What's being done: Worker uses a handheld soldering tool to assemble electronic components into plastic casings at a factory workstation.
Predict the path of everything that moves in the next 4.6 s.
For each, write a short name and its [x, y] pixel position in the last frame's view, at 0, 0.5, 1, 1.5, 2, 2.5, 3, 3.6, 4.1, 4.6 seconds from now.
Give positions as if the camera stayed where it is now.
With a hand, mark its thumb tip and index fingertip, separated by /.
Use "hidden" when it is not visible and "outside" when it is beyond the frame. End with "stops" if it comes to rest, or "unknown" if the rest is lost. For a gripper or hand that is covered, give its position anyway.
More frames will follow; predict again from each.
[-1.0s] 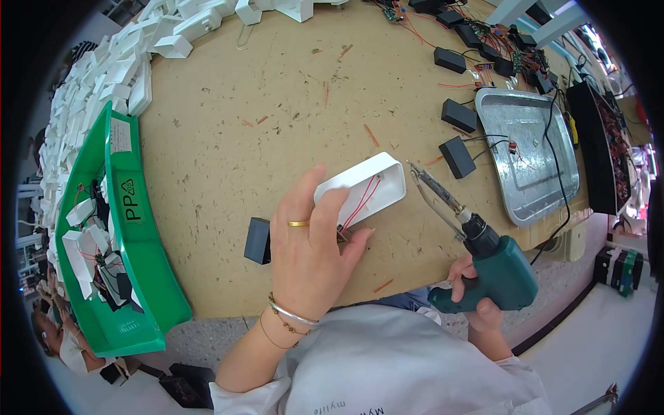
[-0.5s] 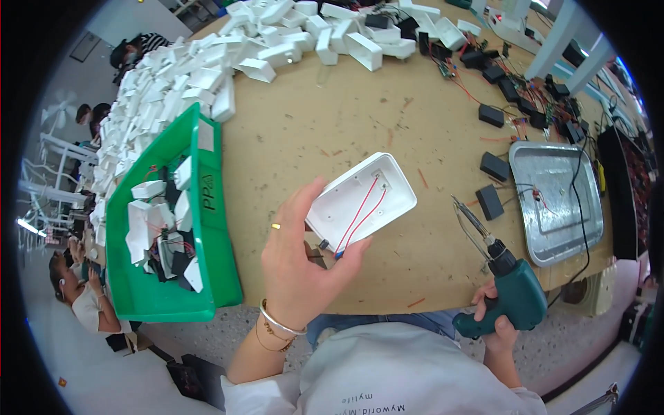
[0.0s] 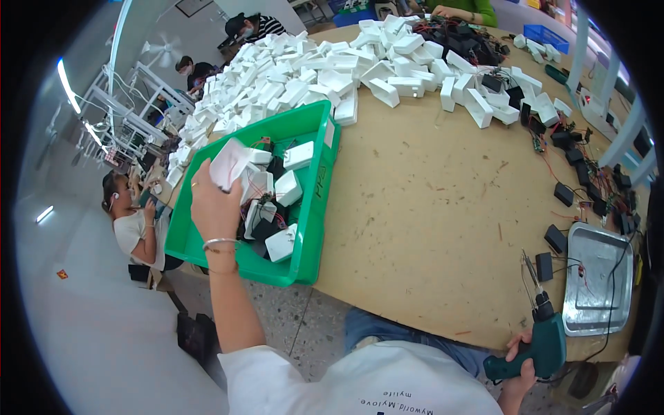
green soldering gun: [546, 342] [542, 338] [541, 341] [542, 337] [534, 342] [534, 347] [530, 348] [531, 346] [539, 341] [540, 341]
white casing with red wires: [230, 164] [250, 185] stops
empty white plastic casing: [477, 107] [477, 107] [477, 107] [470, 111] [465, 133] [466, 229] [449, 209] stops
black box module with wires: hidden hidden hidden hidden hidden hidden hidden [516, 189] [453, 162] [399, 179]
left hand: [234, 183]/[207, 165] [385, 276]/[393, 255] [472, 176]/[481, 146] [458, 133]/[463, 115] [462, 136]/[452, 122] [468, 226]/[460, 202] [500, 89]/[500, 66] [527, 172]/[527, 172] [448, 149]/[459, 148] [400, 214]/[403, 192]
right hand: [529, 361]/[526, 334] [527, 355]/[524, 333] [522, 360]/[516, 339] [524, 354]/[519, 333] [516, 359]/[512, 336] [516, 362]/[512, 335] [511, 364]/[505, 345] [511, 362]/[507, 333] [517, 357]/[517, 331] [519, 360]/[520, 332]

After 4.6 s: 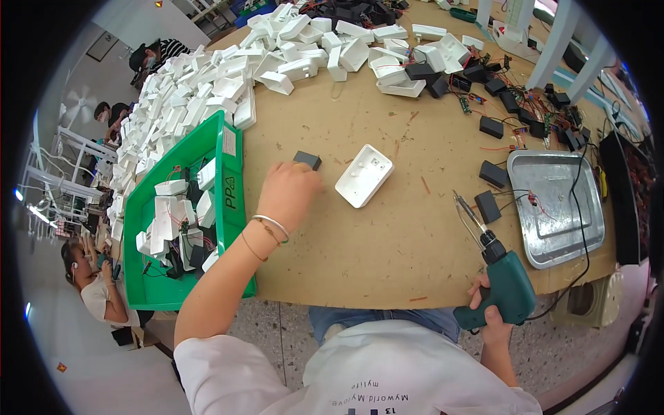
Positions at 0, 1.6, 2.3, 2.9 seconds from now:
green soldering gun: [508, 284] [512, 265] [520, 267] [521, 301]
empty white plastic casing: [364, 175] [364, 175] [427, 200] [434, 198]
black box module with wires: [307, 161] hidden [351, 229] [355, 230]
left hand: [318, 195]/[314, 173] [392, 214]/[392, 209] [416, 219]/[416, 213] [431, 218]/[427, 212]
right hand: [489, 310]/[483, 280] [503, 295]/[486, 266] [517, 291]/[493, 270] [508, 327]/[495, 293]

